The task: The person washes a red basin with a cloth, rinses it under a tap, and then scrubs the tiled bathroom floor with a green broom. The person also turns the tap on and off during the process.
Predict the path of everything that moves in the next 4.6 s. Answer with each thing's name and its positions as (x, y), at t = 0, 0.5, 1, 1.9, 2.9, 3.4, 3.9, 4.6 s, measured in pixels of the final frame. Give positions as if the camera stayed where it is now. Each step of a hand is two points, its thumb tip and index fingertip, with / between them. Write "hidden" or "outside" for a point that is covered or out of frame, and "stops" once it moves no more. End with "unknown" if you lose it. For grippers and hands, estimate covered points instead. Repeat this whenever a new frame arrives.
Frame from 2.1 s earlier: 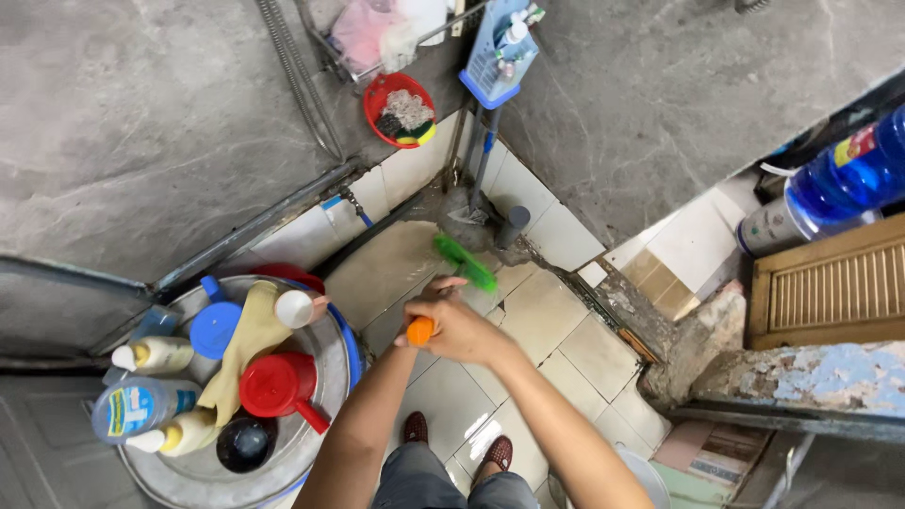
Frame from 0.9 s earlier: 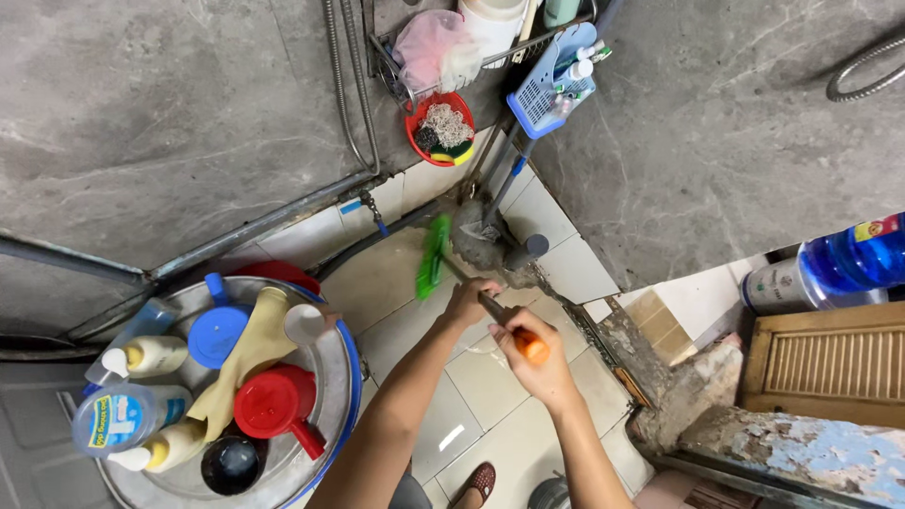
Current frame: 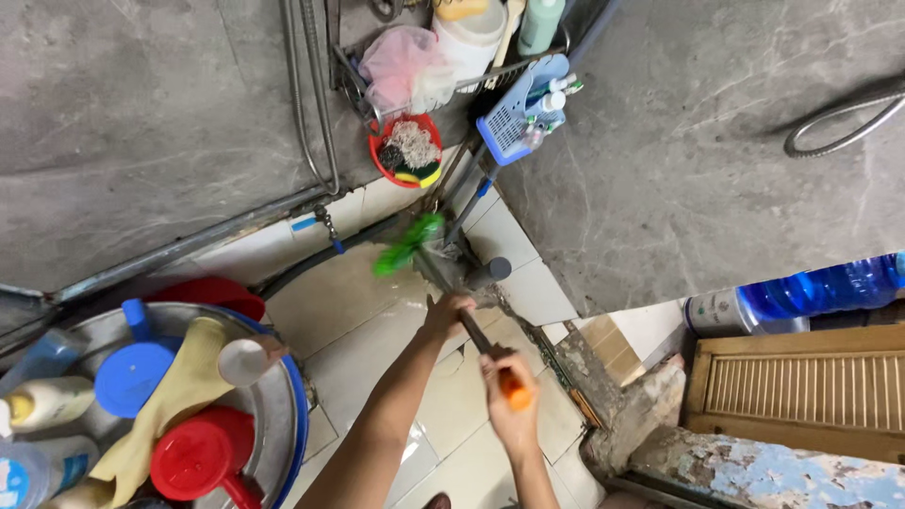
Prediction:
green broom with orange-tipped handle: (467, 320) (530, 387) (490, 420) (560, 455) (597, 451) (635, 426) (551, 402) (725, 427)
left hand: (474, 308)/(475, 310) (519, 383)/(538, 341) (495, 386)/(497, 385) (575, 421)/(568, 415) (600, 421)/(598, 410) (614, 396)/(616, 384) (535, 373)/(538, 368) (700, 422)/(709, 415)
right hand: (486, 358)/(494, 366) (652, 441)/(668, 441) outside (649, 499)/(659, 494) outside (716, 506)/outside (593, 489)/(612, 488) (821, 445)/(841, 447)

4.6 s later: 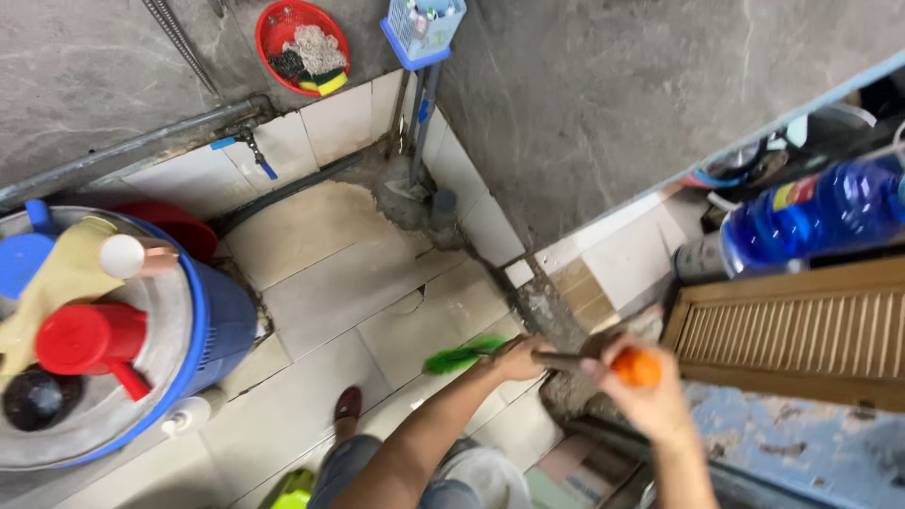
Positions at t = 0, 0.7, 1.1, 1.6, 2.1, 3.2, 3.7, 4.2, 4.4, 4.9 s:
green broom with orange-tipped handle: (544, 359) (659, 359) (536, 297) (587, 351) (541, 320) (538, 344) (492, 291) (391, 225) (391, 198) (348, 233)
left hand: (545, 359)/(556, 352) (634, 366)/(645, 353) (521, 291)/(528, 291) (579, 356)/(574, 354) (522, 319)/(525, 310) (513, 335)/(529, 324) (493, 283)/(496, 282) (411, 225)/(413, 221) (415, 203)/(420, 198) (378, 233)/(382, 224)
right hand: (596, 370)/(614, 372) (826, 329)/(819, 357) (601, 315)/(605, 322) (637, 307)/(643, 322) (584, 347)/(601, 356) (619, 379)/(618, 391) (526, 326)/(533, 334) (382, 195)/(400, 202) (361, 210)/(382, 206) (367, 190)/(382, 188)

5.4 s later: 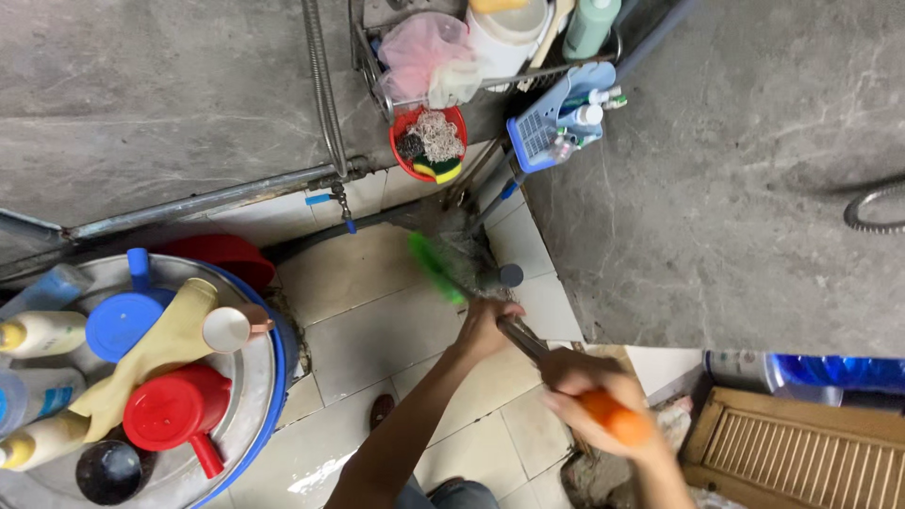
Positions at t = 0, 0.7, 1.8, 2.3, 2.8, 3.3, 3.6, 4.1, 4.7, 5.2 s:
green broom with orange-tipped handle: (509, 325) (478, 260) (598, 402) (592, 393) (706, 460) (694, 410) (579, 371) (516, 309) (486, 261) (521, 284)
left hand: (511, 315)/(518, 314) (481, 268)/(485, 262) (583, 371)/(587, 365) (578, 366)/(578, 363) (676, 458)/(690, 444) (661, 394)/(673, 389) (571, 344)/(571, 344) (507, 306)/(517, 301) (492, 264)/(498, 261) (521, 301)/(528, 289)
right hand: (545, 401)/(566, 404) (514, 263)/(520, 276) outside (662, 508)/outside (878, 475)/(865, 490) outside (660, 393)/(680, 406) (619, 330)/(635, 332) (529, 260)/(536, 266) (601, 249)/(617, 270)

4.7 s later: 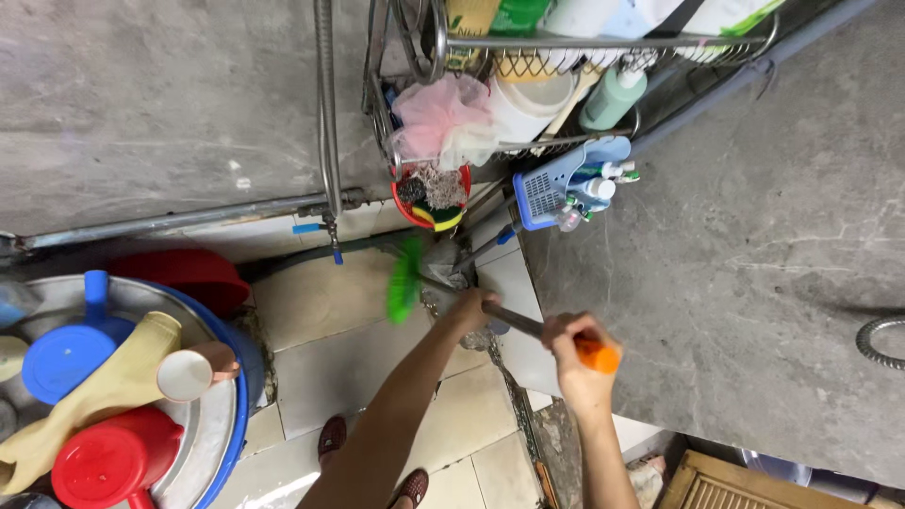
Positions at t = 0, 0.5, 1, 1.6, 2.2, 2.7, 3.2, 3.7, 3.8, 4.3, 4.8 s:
green broom with orange-tipped handle: (495, 310) (540, 347) (529, 369) (497, 321) (520, 375) (569, 391) (568, 373) (495, 328) (521, 314) (595, 341) (600, 382)
left hand: (493, 308)/(499, 305) (528, 357)/(535, 345) (529, 356)/(535, 352) (489, 316)/(493, 313) (517, 373)/(530, 370) (549, 379)/(555, 374) (546, 353)/(543, 352) (477, 322)/(476, 324) (493, 311)/(501, 313) (555, 353)/(574, 336) (587, 363)/(591, 357)
right hand: (554, 325)/(563, 333) (648, 337)/(661, 361) (554, 429)/(569, 438) (566, 334)/(570, 348) (605, 391)/(615, 396) (707, 458)/(721, 464) (648, 463)/(670, 473) (592, 333)/(600, 342) (614, 327)/(620, 335) (774, 340)/(778, 355) (786, 474)/(773, 488)

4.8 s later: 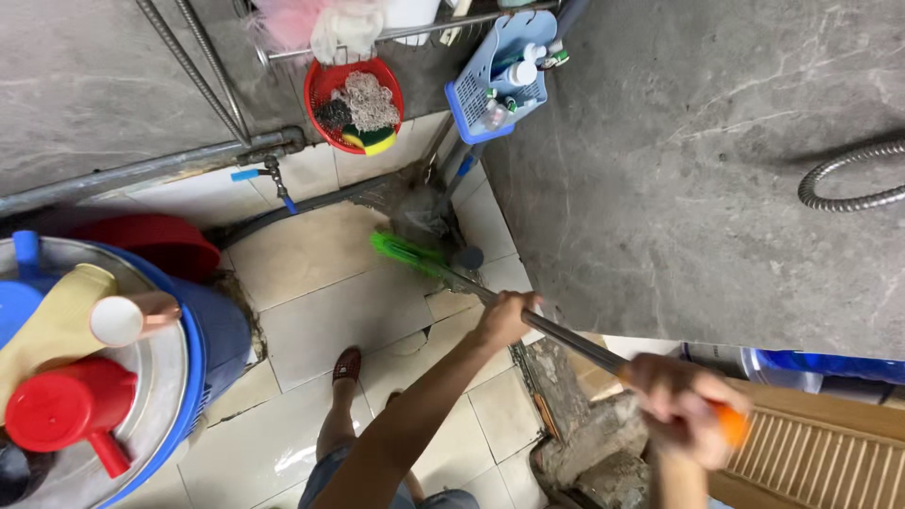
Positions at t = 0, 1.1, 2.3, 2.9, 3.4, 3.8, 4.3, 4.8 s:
green broom with orange-tipped handle: (534, 321) (417, 255) (480, 289) (465, 286) (412, 266) (291, 227) (207, 239) (46, 262)
left hand: (538, 303)/(542, 296) (419, 256)/(425, 258) (478, 300)/(484, 294) (455, 287)/(468, 273) (417, 265)/(419, 259) (299, 234)/(282, 224) outside outside
right hand: (700, 396)/(694, 412) (490, 226)/(493, 239) (553, 296)/(584, 306) (590, 315)/(599, 337) (443, 301)/(443, 308) (189, 221)/(184, 166) (47, 135)/(64, 54) outside

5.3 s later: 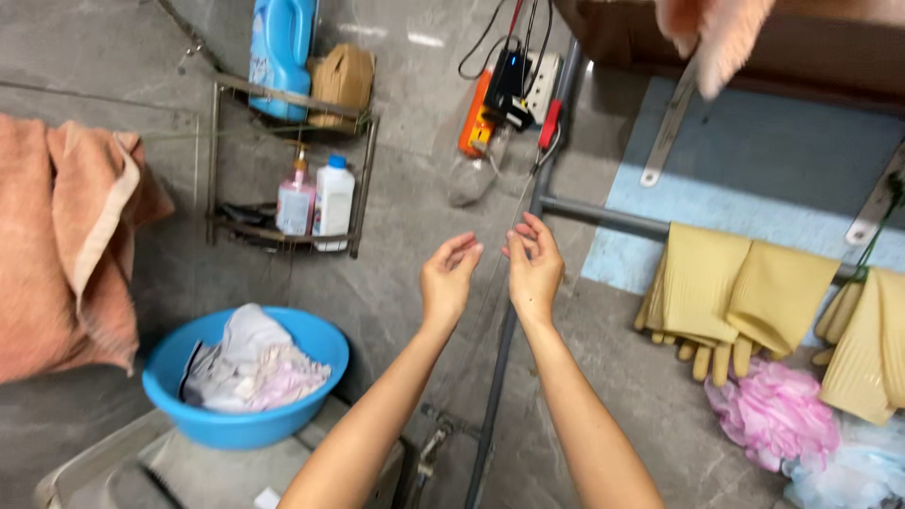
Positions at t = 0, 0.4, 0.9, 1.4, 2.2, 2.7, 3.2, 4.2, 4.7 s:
left hand: (478, 251)/(472, 237) (534, 149)/(504, 136) (607, 86)/(594, 86) (613, 179)/(596, 162) outside outside outside outside outside
right hand: (512, 237)/(525, 217) (527, 166)/(539, 147) (594, 104)/(607, 82) (632, 169)/(650, 149) outside outside outside outside outside

